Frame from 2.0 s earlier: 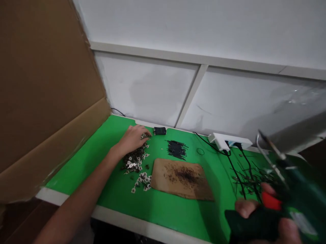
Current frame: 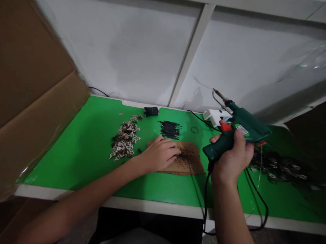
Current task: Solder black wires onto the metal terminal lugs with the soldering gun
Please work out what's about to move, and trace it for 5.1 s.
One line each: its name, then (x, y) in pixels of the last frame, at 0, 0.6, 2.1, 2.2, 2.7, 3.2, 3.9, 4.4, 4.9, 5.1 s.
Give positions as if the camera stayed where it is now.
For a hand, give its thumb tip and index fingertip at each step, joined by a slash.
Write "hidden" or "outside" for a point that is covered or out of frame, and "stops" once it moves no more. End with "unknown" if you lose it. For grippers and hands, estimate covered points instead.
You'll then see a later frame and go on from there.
green soldering gun: (241, 129) (241, 128) (236, 128) (236, 128) (218, 125) (208, 128) (242, 192) (224, 204) (211, 213) (212, 213)
left hand: (176, 156)/(178, 154) (178, 157)/(176, 158) (164, 132)/(162, 135) (164, 132)/(162, 135) (167, 135)/(168, 139) (170, 137)/(169, 142) (172, 152)/(170, 154) (166, 151)/(165, 153) (167, 151)/(165, 153) (170, 153)/(168, 156)
right hand: (238, 129)/(238, 130) (239, 128)/(238, 130) (233, 127)/(233, 129) (233, 126)/(233, 130) (200, 129)/(210, 124) (189, 134)/(198, 126) (215, 187)/(220, 183) unknown

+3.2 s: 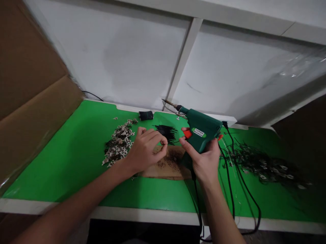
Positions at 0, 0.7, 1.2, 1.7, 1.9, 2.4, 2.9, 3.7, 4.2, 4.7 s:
green soldering gun: (200, 132) (233, 195) (217, 208) (206, 218) (207, 218) (207, 214) (208, 211) (208, 211) (208, 207) (208, 208)
left hand: (164, 141)/(163, 147) (167, 156)/(165, 158) (161, 155)/(160, 157) (162, 155)/(160, 158) (165, 158)/(163, 160) (164, 157)/(162, 159) (164, 157)/(162, 159) (164, 159)/(162, 161) (166, 158)/(163, 161) (167, 159)/(165, 161)
right hand: (182, 139)/(191, 130) (208, 191)/(213, 187) unknown

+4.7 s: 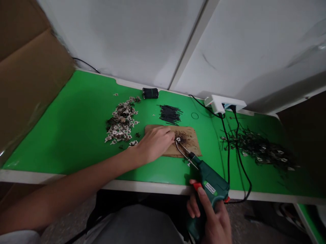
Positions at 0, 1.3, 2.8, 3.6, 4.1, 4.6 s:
green soldering gun: (211, 184) (214, 200) outside (276, 103) (266, 104) (253, 102)
left hand: (173, 140)/(170, 141) (172, 139)/(170, 141) (171, 114)/(170, 112) (170, 120)/(169, 119) (170, 137)/(169, 140) (166, 133)/(165, 136)
right hand: (197, 186)/(194, 185) (202, 198)/(197, 193) outside (252, 101)/(268, 106) (245, 104)/(259, 105) (239, 102)/(246, 106)

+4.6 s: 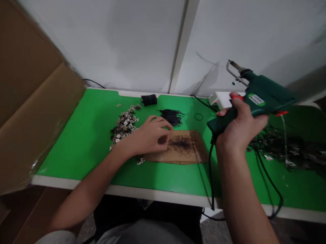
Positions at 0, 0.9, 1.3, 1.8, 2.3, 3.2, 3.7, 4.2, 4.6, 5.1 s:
green soldering gun: (258, 97) (251, 97) (250, 98) (252, 99) (251, 99) (306, 138) (251, 175) (225, 192) (222, 194) (222, 192)
left hand: (165, 138)/(163, 142) (137, 129)/(140, 133) (184, 149)/(182, 151) (183, 143)/(180, 142) (184, 141)/(179, 141) (174, 140)/(170, 144) (164, 139)/(165, 142) (171, 144)/(170, 147) stops
right hand: (240, 99)/(251, 103) (234, 100)/(240, 101) (235, 100)/(241, 101) (236, 99)/(242, 101) (234, 101)/(240, 102) (318, 132)/outside unknown

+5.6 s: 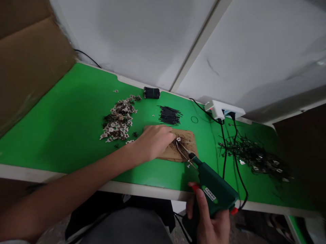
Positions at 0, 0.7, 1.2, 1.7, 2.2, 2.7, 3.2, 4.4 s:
green soldering gun: (212, 188) (215, 184) (215, 184) (215, 183) (215, 184) (212, 192) (248, 197) (270, 199)
left hand: (168, 140)/(166, 143) (167, 138)/(165, 142) (169, 140)/(168, 143) (172, 139)/(169, 143) (171, 139)/(169, 143) (171, 140)/(168, 143) (171, 139)/(168, 143) (179, 124)/(186, 127)
right hand: (199, 185)/(195, 187) (202, 185)/(200, 188) (202, 184)/(201, 187) (202, 182)/(199, 185) (200, 182)/(197, 185) (194, 185)/(192, 191) (225, 188)/(221, 185) (226, 165)/(239, 155)

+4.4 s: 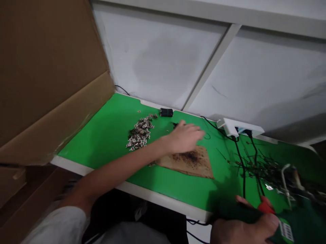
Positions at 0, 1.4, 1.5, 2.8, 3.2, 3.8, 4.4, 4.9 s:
green soldering gun: (290, 222) (262, 192) (250, 171) (188, 132) (188, 132) (188, 133) (189, 132) (192, 133)
metal terminal lug: hidden (158, 144) (163, 142) (173, 135) stops
left hand: (190, 139)/(197, 142) (153, 144)/(158, 145) (156, 142)/(161, 142) (167, 134)/(172, 135) (168, 134)/(172, 135) (169, 136)/(172, 135) (170, 138)/(173, 139) (174, 137)/(173, 137)
right hand: (236, 180)/(253, 174) (238, 176)/(246, 179) (227, 163)/(232, 165) (176, 134)/(185, 133) (175, 136)/(184, 133) (177, 135)/(185, 133) stops

